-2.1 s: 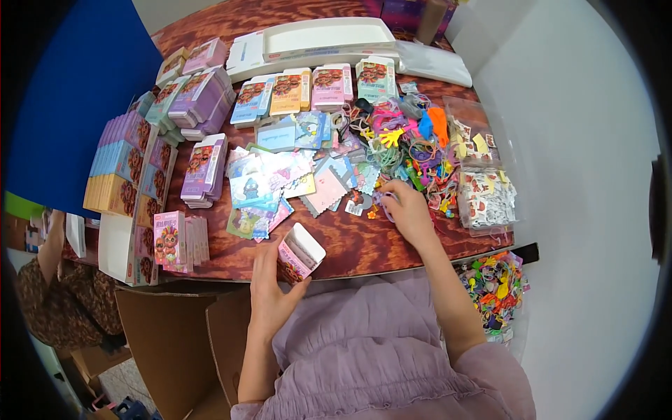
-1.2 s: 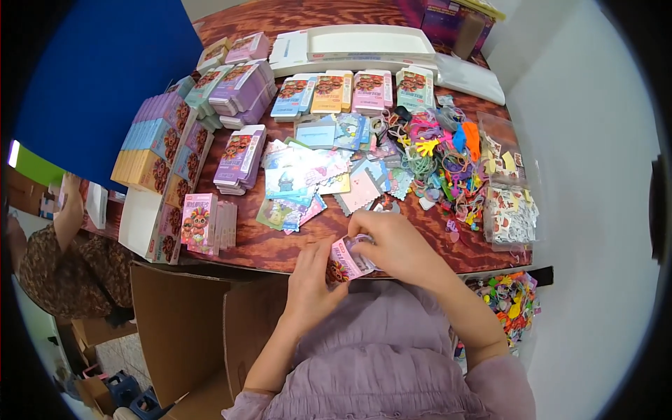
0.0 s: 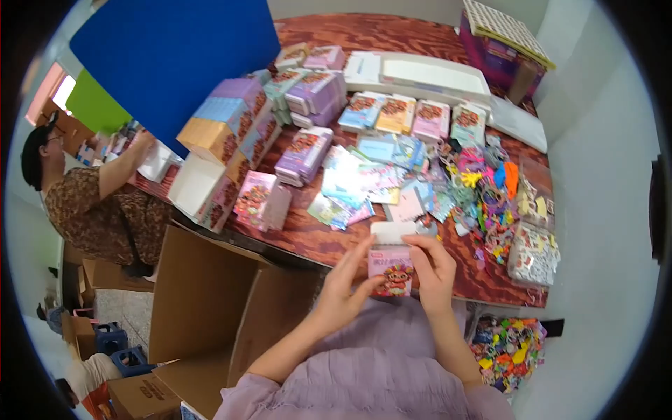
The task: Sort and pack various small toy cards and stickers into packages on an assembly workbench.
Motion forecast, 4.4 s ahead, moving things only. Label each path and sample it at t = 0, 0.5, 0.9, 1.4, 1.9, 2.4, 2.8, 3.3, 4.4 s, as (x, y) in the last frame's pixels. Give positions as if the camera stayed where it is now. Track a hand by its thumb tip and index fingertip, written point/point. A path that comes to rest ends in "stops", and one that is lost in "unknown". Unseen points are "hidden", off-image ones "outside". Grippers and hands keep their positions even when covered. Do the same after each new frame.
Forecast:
pink cartoon box: (391, 269) (392, 290) (389, 288) (385, 292) (383, 297) (379, 305) (329, 294) (261, 191) (213, 182)
stack of filled pink boxes: (262, 201) (262, 201) (262, 201) (262, 201) (262, 201) (262, 201) (262, 201) (262, 201) (181, 172)
left hand: (379, 281)/(370, 238) (379, 291)/(383, 264) (376, 291)/(377, 263) (375, 295)/(372, 260) (372, 298)/(370, 258) (366, 301)/(374, 275) (336, 318)/(298, 277) (248, 186)/(237, 172) (210, 198)/(156, 178)
right hand: (412, 247)/(408, 237) (408, 274)/(414, 261) (408, 266)/(405, 263) (395, 271)/(399, 268) (400, 285)/(394, 275) (393, 290)/(386, 281) (337, 287)/(330, 279) (294, 206)/(295, 197) (175, 125)/(175, 137)

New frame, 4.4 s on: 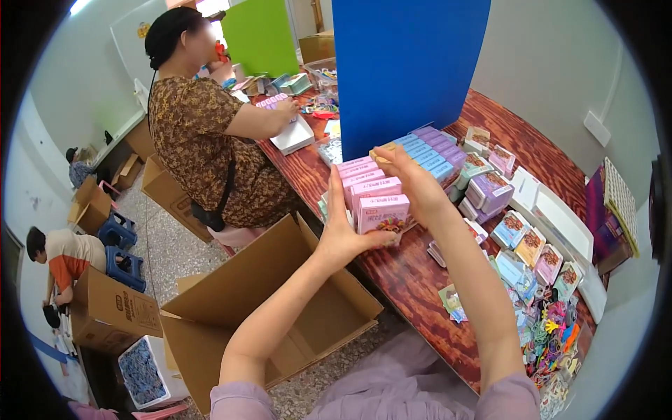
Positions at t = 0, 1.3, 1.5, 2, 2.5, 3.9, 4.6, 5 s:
pink cartoon box: (383, 215) (385, 205) (387, 206) (393, 205) stops
stack of filled pink boxes: (365, 187) (371, 179) (371, 179) (369, 175) (367, 176) (388, 180) stops
left hand: (391, 238)/(330, 170) (377, 205)/(363, 177) (346, 170)/(354, 165) (341, 170)/(349, 160) (343, 149)/(340, 159) (368, 165)/(336, 157) (347, 164)/(337, 160) (479, 215)/(467, 182)
right hand: (400, 146)/(376, 148) (403, 206)/(393, 181) (412, 223)/(421, 193) (397, 256)/(409, 228) (390, 273)/(393, 260) (392, 271)/(391, 264) (390, 272)/(389, 262) (429, 315)/(428, 304)

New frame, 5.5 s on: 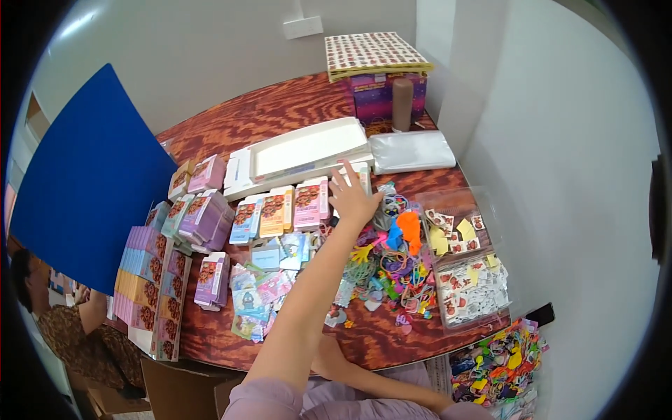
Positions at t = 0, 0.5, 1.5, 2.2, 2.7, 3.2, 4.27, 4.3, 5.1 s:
bunch of flat mint-green cartons: (355, 178) (343, 177) (326, 178) (323, 177) (280, 262) (280, 348) (231, 327) (234, 328) (270, 309)
left hand: (381, 196)/(343, 160) (356, 193)/(316, 164) (342, 189)/(320, 167) (338, 182)/(321, 158) (284, 262)/(277, 231) (296, 366)/(264, 314) (252, 344)/(219, 315) (251, 344)/(221, 315) (285, 329)/(258, 296)
right hand: (300, 347)/(295, 339) (293, 355)/(285, 346) (290, 363)/(284, 353) (297, 355)/(294, 350) (310, 339)/(306, 337) (283, 348)/(297, 302) (353, 415)/(337, 405) (356, 413)/(341, 403) (429, 377)/(415, 365)

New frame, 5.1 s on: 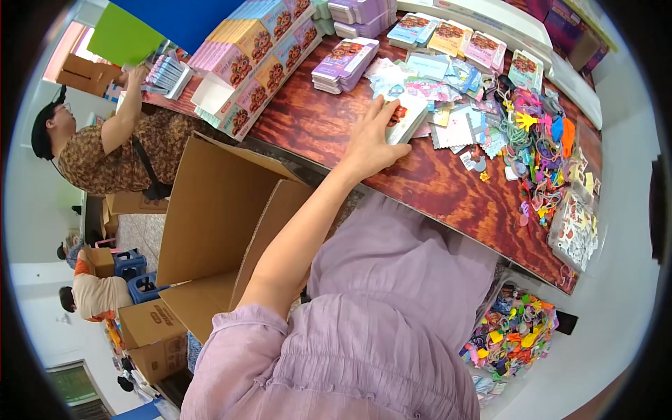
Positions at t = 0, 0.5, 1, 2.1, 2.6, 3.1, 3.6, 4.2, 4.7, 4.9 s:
bunch of flat mint-green cartons: (404, 118) (359, 120) (408, 119) (358, 148) (363, 116) (353, 131) stops
mint-green cartoon box: hidden hidden hidden hidden hidden (399, 195) (418, 199) (438, 206) (433, 218) (428, 223)
left hand: (404, 150)/(394, 100) (363, 153)/(352, 107) (400, 152)/(399, 100) (352, 181)/(363, 132) (379, 154)/(353, 99) (401, 195)/(422, 182) (424, 208)/(438, 194) (415, 202)/(423, 172) (414, 223)/(428, 190) (414, 223)/(420, 180)
right hand: (535, 282)/(529, 261) (553, 287)/(554, 264) (574, 285)/(579, 261) (397, 118)/(392, 100) (424, 136)/(425, 120) (427, 186)/(425, 182) (450, 194)/(447, 168) (459, 199)/(457, 178) (460, 203)/(458, 195) (447, 210)/(446, 204)

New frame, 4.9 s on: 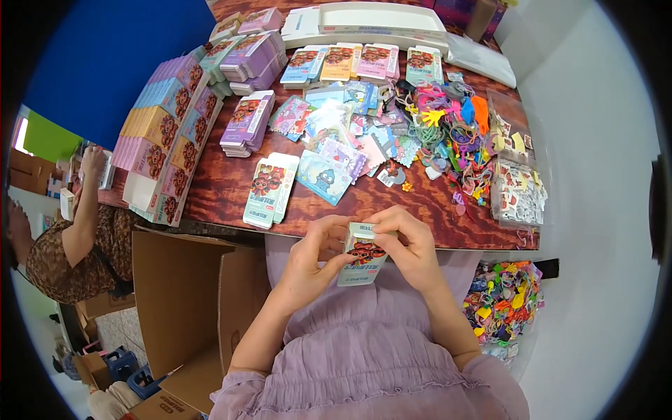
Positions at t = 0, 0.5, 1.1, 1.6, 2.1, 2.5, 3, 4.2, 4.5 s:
mint-green cartoon box: (363, 254) (359, 259) (307, 223) (318, 213) (333, 218) (335, 222) (332, 221) (347, 217) (358, 223)
purple cartoon card packet: (343, 157) (343, 157) (343, 157) (358, 152) (373, 219) (381, 219) (390, 212) (378, 198) (376, 199)
left hand: (351, 258)/(343, 218) (347, 262)/(341, 211) (345, 243)/(306, 187) (335, 238)/(303, 198) (338, 237)/(326, 194) (334, 243)/(325, 199) (329, 243)/(317, 198) (344, 240)/(335, 194) (345, 240)/(350, 198)
right hand: (376, 236)/(374, 231) (379, 243)/(372, 231) (333, 219)/(329, 212) (376, 158)/(384, 164) (393, 208)/(397, 205) (390, 212)/(395, 208) (402, 204)/(404, 205) (364, 212)/(373, 187) (364, 220)/(374, 185)

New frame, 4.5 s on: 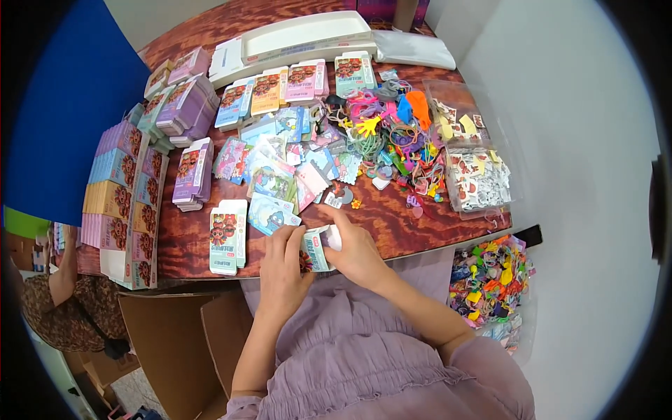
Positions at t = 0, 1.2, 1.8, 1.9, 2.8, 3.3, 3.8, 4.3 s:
yellow hand-shaped toy: (368, 126) (334, 220) (320, 255) hidden hidden hidden hidden hidden
pale pink cord toy: hidden hidden hidden hidden (415, 131) (410, 159) (332, 253) hidden
left hand: (309, 269)/(301, 229) (321, 263)/(294, 226) (307, 267)/(289, 228) (309, 265)/(289, 228) (325, 270)/(296, 234) (326, 273)/(297, 237) (330, 276)/(303, 244) (335, 271)/(313, 234)
right hand: (322, 246)/(324, 209) (351, 232)/(357, 233) (331, 259)/(323, 246) (326, 248)/(320, 236) (416, 131)/(423, 129) (418, 143)/(416, 147) (333, 239)/(336, 237) (333, 251)/(336, 248)

